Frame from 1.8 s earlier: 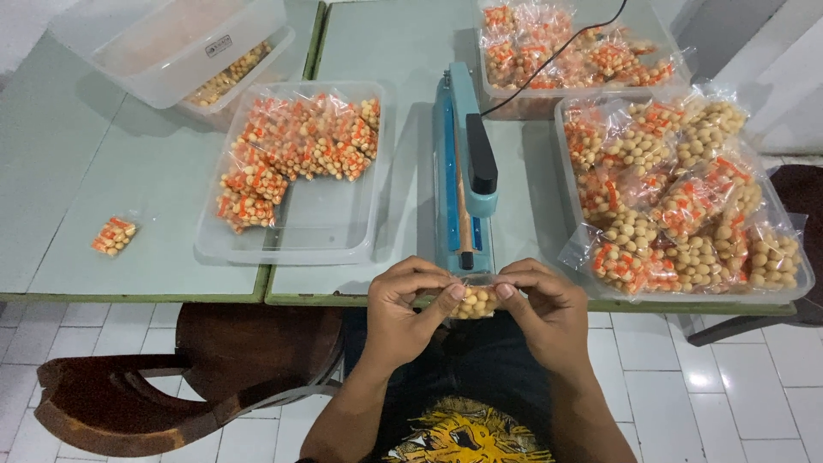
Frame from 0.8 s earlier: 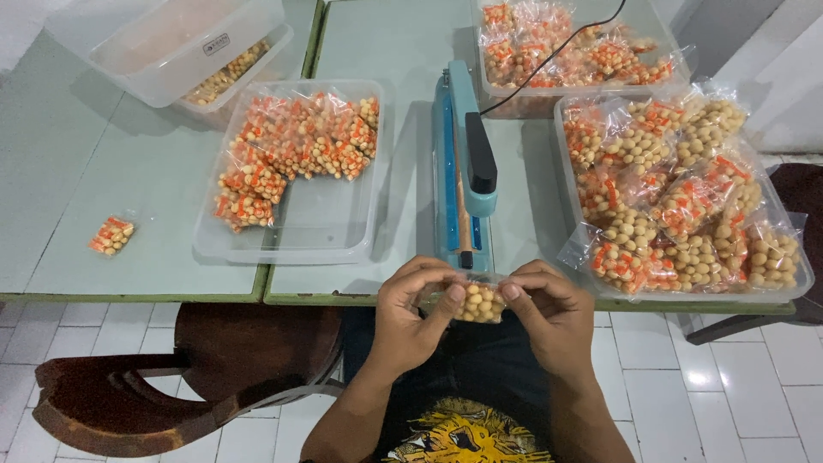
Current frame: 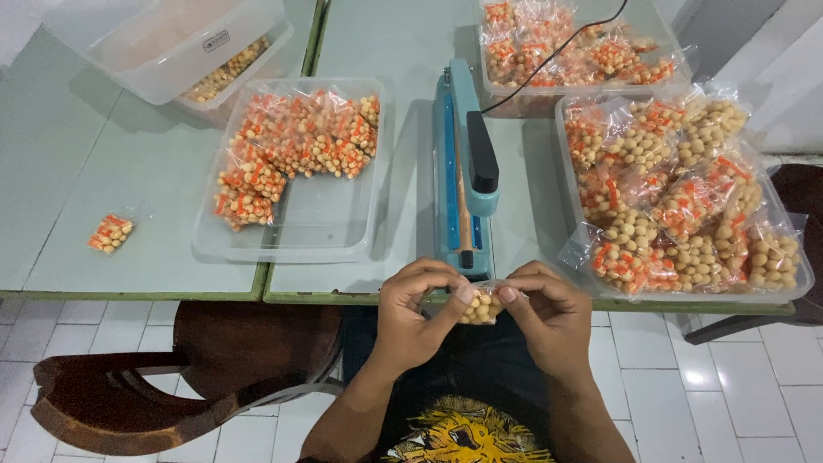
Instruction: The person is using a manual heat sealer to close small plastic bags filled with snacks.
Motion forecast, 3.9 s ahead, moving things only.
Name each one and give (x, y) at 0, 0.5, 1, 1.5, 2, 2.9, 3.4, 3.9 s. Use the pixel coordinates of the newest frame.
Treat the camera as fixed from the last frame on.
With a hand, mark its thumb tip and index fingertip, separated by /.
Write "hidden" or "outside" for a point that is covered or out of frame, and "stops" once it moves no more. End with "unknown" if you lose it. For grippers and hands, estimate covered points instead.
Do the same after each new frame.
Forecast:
small clear bag of snack balls: (480, 306) (486, 297) (778, 259) stops
left hand: (474, 290)/(469, 284) (460, 275)/(466, 272) (423, 263)/(429, 259) (428, 264)/(434, 260) (420, 263)/(425, 257) (420, 263)/(425, 256) (398, 256)/(401, 250) (397, 238)/(401, 232)
right hand: (503, 288)/(499, 279) (498, 299)/(495, 278) (765, 260)/(786, 286) (696, 254)/(730, 250) (620, 268)/(670, 248) (640, 262)/(729, 242) (631, 264)/(685, 244) (638, 271)/(686, 241)

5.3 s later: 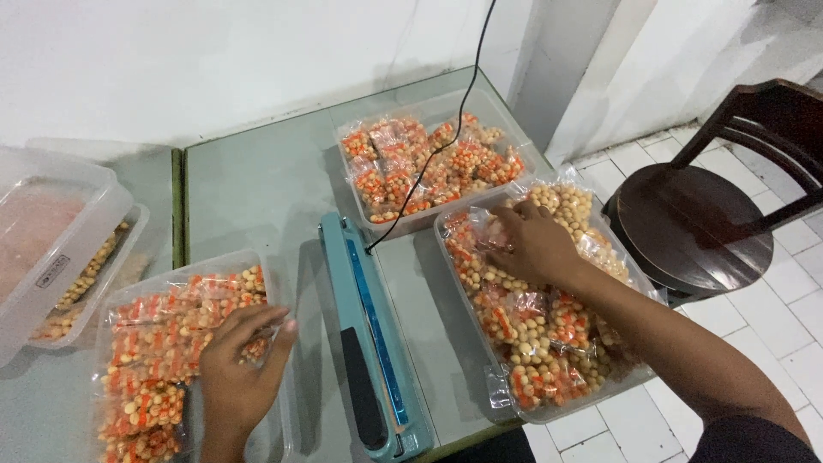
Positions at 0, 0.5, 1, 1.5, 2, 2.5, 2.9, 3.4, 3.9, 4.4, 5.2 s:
snack bag with orange print: (494, 231) (497, 154) (494, 154) (494, 154) (494, 154) hidden hidden hidden hidden hidden hidden
clear bag of beige snack balls: (563, 206) (563, 206) (563, 206) (574, 209) (558, 207) (494, 136) (469, 125) stops
clear bag of beige snack balls: (531, 222) (531, 222) (531, 222) (531, 222) (531, 222) (531, 222) (531, 222) (500, 216) (487, 234) (508, 164) (494, 145)
left hand: (290, 324)/(289, 311) (257, 335)/(251, 324) (250, 353)/(243, 342) (258, 350)/(252, 339) (252, 358)/(246, 347) (241, 371)/(235, 359) (228, 383)/(217, 375) (238, 377)/(233, 366) (239, 380)/(234, 370) (231, 386)/(221, 376) (224, 395)/(215, 381)
right hand: (486, 256)/(490, 204) (502, 159)/(500, 138) (500, 150)/(502, 97) (571, 238)/(555, 193) (552, 227)/(548, 194) (490, 151)/(500, 130) (478, 139)/(474, 98) (494, 243)/(497, 192) (494, 260)/(485, 228) (515, 179)/(509, 163) (463, 155)/(458, 132)

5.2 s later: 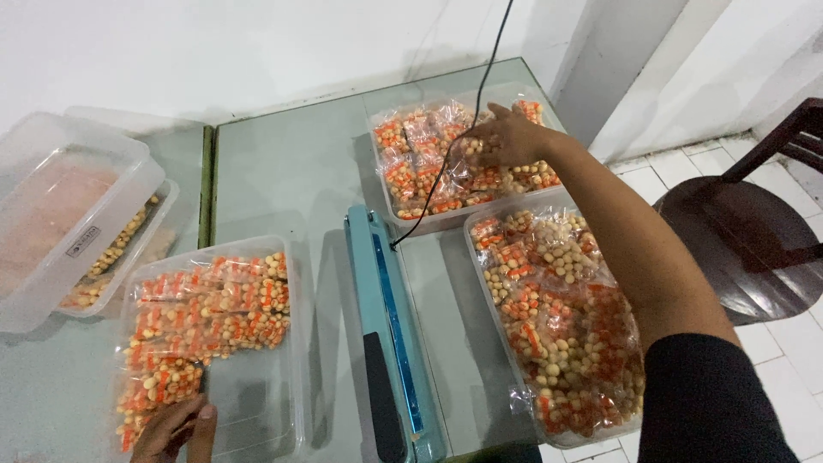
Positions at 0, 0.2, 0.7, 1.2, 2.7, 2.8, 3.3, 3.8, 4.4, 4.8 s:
clear bag of beige snack balls: (504, 152) (514, 154) (540, 158) (540, 158) (540, 158) (540, 158) (540, 158) hidden hidden hidden
handful of clear snack bags: hidden hidden hidden (500, 256) (495, 262) (494, 262) (496, 248) (549, 106) (476, 117) (495, 115)
left hand: (214, 411)/(205, 396) (218, 405)/(208, 392) (218, 404)/(209, 392) (219, 412)/(210, 398) (221, 413)/(213, 404) (215, 417)/(205, 404) (209, 421)/(196, 405) (206, 423)/(197, 408) (202, 420)/(191, 414) (209, 412)/(205, 401)
right hand: (471, 163)/(466, 136) (482, 154)/(465, 112) (522, 318)/(502, 238) (526, 254)/(513, 215) (503, 302)/(477, 225) (503, 299)/(478, 232) (503, 274)/(488, 242) (525, 127)/(550, 103) (456, 144)/(465, 92) (496, 179)/(494, 119)

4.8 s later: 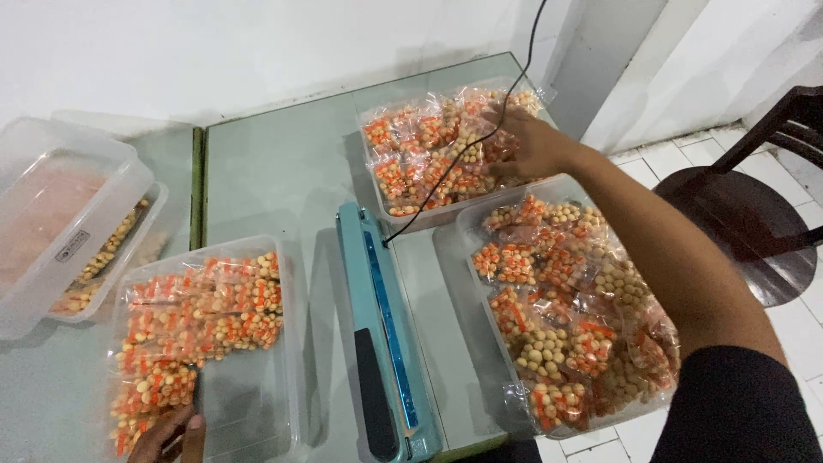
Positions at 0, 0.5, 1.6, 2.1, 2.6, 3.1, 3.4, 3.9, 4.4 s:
clear snack bag with orange label: hidden hidden (578, 311) (594, 304) (579, 312) (584, 265) (541, 219) hidden hidden
bunch of snack ball bags: hidden hidden (656, 293) (656, 293) (656, 293) (656, 293) (656, 293) (656, 293) (640, 288)
left hand: (204, 410)/(201, 400) (203, 416)/(193, 401) (191, 425)/(193, 450) (196, 414)/(197, 409) (219, 399)/(222, 395) (401, 330)/(406, 304) (493, 283)/(490, 258) (560, 277)/(589, 208) (531, 270)/(574, 231)
right hand: (486, 172)/(483, 112) (600, 343)/(583, 244) (561, 392)/(536, 335) (563, 332)/(578, 294) (545, 368)/(552, 313) (558, 267)/(569, 254) (505, 234)/(514, 191) (599, 374)/(623, 286) (602, 353)/(605, 286)

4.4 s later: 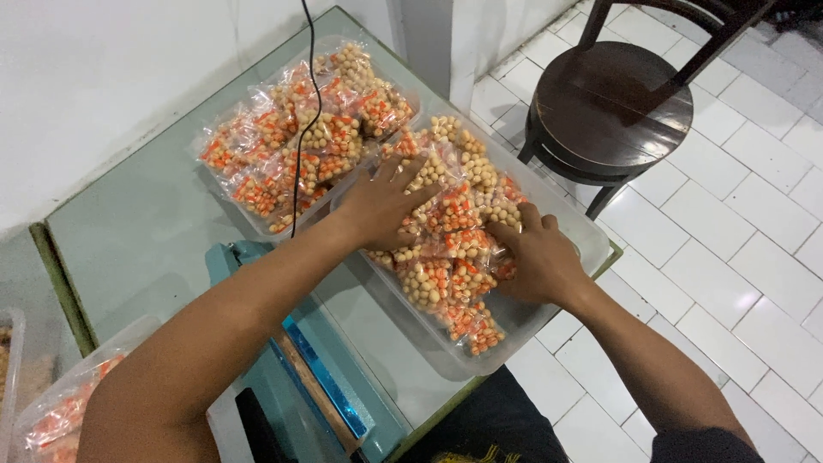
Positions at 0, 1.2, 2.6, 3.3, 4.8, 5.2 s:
bunch of snack ball bags: (504, 221) (467, 188) (379, 146) (388, 162) (415, 161) hidden
small clear bag of snack balls: hidden hidden (476, 232) (476, 232) (488, 257) (415, 160)
left hand: (414, 240)/(439, 185) (423, 214)/(414, 161) (383, 122)/(384, 79) (390, 187)/(376, 130) (399, 227)/(406, 189) (377, 204)/(380, 147)
right hand: (502, 290)/(485, 226) (451, 222)/(444, 165) (389, 181)/(385, 147) (409, 173)/(375, 126) (492, 254)/(475, 236) (433, 161)/(418, 146)

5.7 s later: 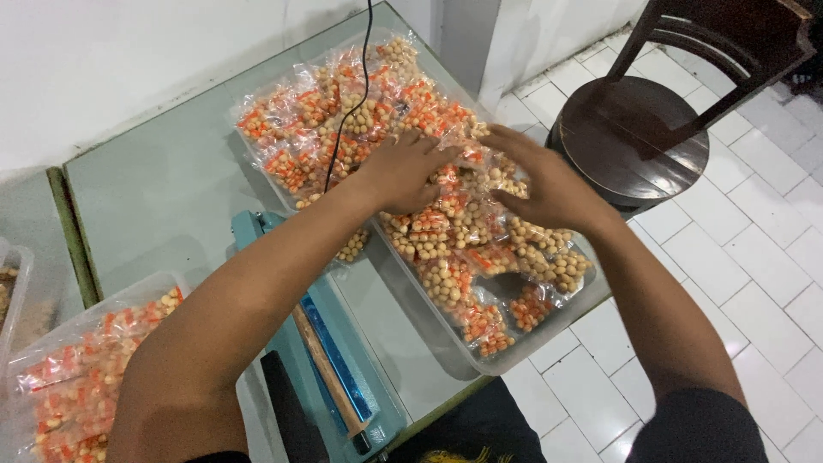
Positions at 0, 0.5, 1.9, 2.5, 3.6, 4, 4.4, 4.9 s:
small clear bag of snack balls: (351, 244) (351, 244) (351, 244) (333, 244) (393, 200) (398, 240) stops
small snack bag with orange label: (566, 268) (535, 249) hidden (578, 264) stops
left hand: (442, 190)/(458, 147) (456, 175)/(462, 131) (374, 183)/(387, 154) (331, 189)/(333, 181) (257, 184)/(264, 174) (133, 251)/(140, 234) (80, 420)/(63, 396) (153, 409)/(133, 404)
right hand: (499, 194)/(477, 137) (535, 279)/(512, 236) (504, 257)/(492, 232) (361, 252)/(331, 243) (417, 193)/(407, 181) (450, 206)/(436, 180) (533, 373)/(526, 355) outside/(467, 461)

